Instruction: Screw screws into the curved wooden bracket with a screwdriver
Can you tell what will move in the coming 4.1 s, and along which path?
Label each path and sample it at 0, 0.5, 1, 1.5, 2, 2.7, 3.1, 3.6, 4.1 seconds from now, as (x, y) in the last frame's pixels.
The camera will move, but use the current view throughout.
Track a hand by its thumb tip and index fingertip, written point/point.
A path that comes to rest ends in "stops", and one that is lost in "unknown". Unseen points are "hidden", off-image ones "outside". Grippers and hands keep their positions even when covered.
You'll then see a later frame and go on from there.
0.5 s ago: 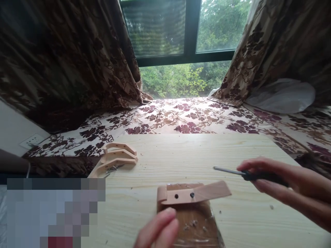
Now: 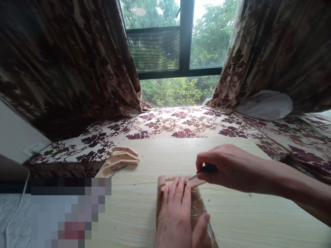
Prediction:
black-handled screwdriver: (201, 172) (194, 171) (186, 170) (186, 167) (187, 166) (185, 167) (186, 168) (185, 167) (185, 162)
right hand: (203, 173)/(204, 175) (197, 174)/(200, 178) (192, 168)/(194, 175) (193, 164)/(190, 169) (191, 165)/(193, 170) (186, 163)/(189, 166) (191, 165)/(189, 168) (186, 162)/(190, 165) (181, 158)/(186, 158)

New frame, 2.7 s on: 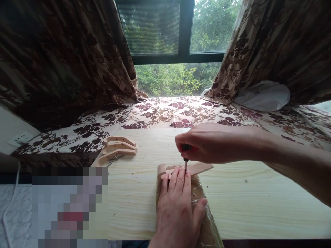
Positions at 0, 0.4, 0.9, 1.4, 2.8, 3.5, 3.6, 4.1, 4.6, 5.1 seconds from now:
right hand: (187, 152)/(190, 155) (192, 154)/(191, 157) (188, 151)/(191, 154) (182, 147)/(187, 147) (188, 151)/(190, 151) (187, 150)/(194, 152) (187, 152)/(194, 153) (189, 151)/(196, 156) (189, 151)/(197, 156) (187, 151)/(193, 155)

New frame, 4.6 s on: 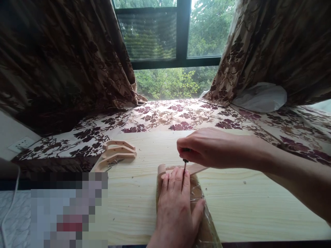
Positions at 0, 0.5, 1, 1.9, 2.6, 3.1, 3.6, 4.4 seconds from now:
right hand: (186, 153)/(194, 158) (184, 153)/(190, 157) (183, 152)/(190, 154) (182, 152)/(185, 153) (184, 152)/(188, 154) (184, 152)/(192, 156) (180, 151)/(188, 152) (183, 154)/(188, 158)

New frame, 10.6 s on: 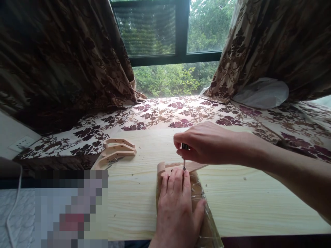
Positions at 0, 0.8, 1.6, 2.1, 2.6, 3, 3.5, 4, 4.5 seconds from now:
black-handled screwdriver: (185, 154) (183, 154) (185, 155) (188, 159) (188, 158) (186, 157) (187, 157) (188, 156) (187, 159)
left hand: (200, 199)/(189, 172) (202, 199)/(189, 172) (202, 198)/(189, 172) (204, 208)/(192, 178) (203, 209)/(191, 178) stops
right hand: (184, 149)/(188, 152) (180, 149)/(185, 148) (180, 147)/(188, 150) (183, 151)/(193, 156) (188, 153)/(192, 157) (186, 155)/(190, 155) (184, 153)/(189, 153) (186, 155)/(190, 155) (186, 155)/(194, 158)

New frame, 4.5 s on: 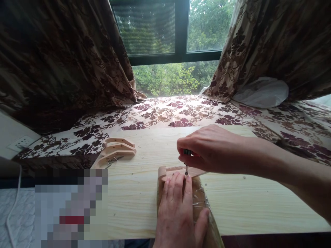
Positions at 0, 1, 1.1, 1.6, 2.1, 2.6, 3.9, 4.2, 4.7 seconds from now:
black-handled screwdriver: (187, 158) (190, 159) (192, 161) (187, 159) (187, 158) (189, 152) (191, 155) stops
small dark screw: (186, 174) (186, 173) (186, 174) (187, 174) (187, 174) (187, 170) (193, 177) stops
right hand: (185, 155)/(193, 157) (190, 155)/(194, 158) (192, 157)/(196, 160) (186, 157)/(189, 158) (188, 155)/(190, 158) (187, 155)/(187, 154) (187, 154)/(191, 158) (186, 158)/(190, 162) (184, 154)/(188, 156)

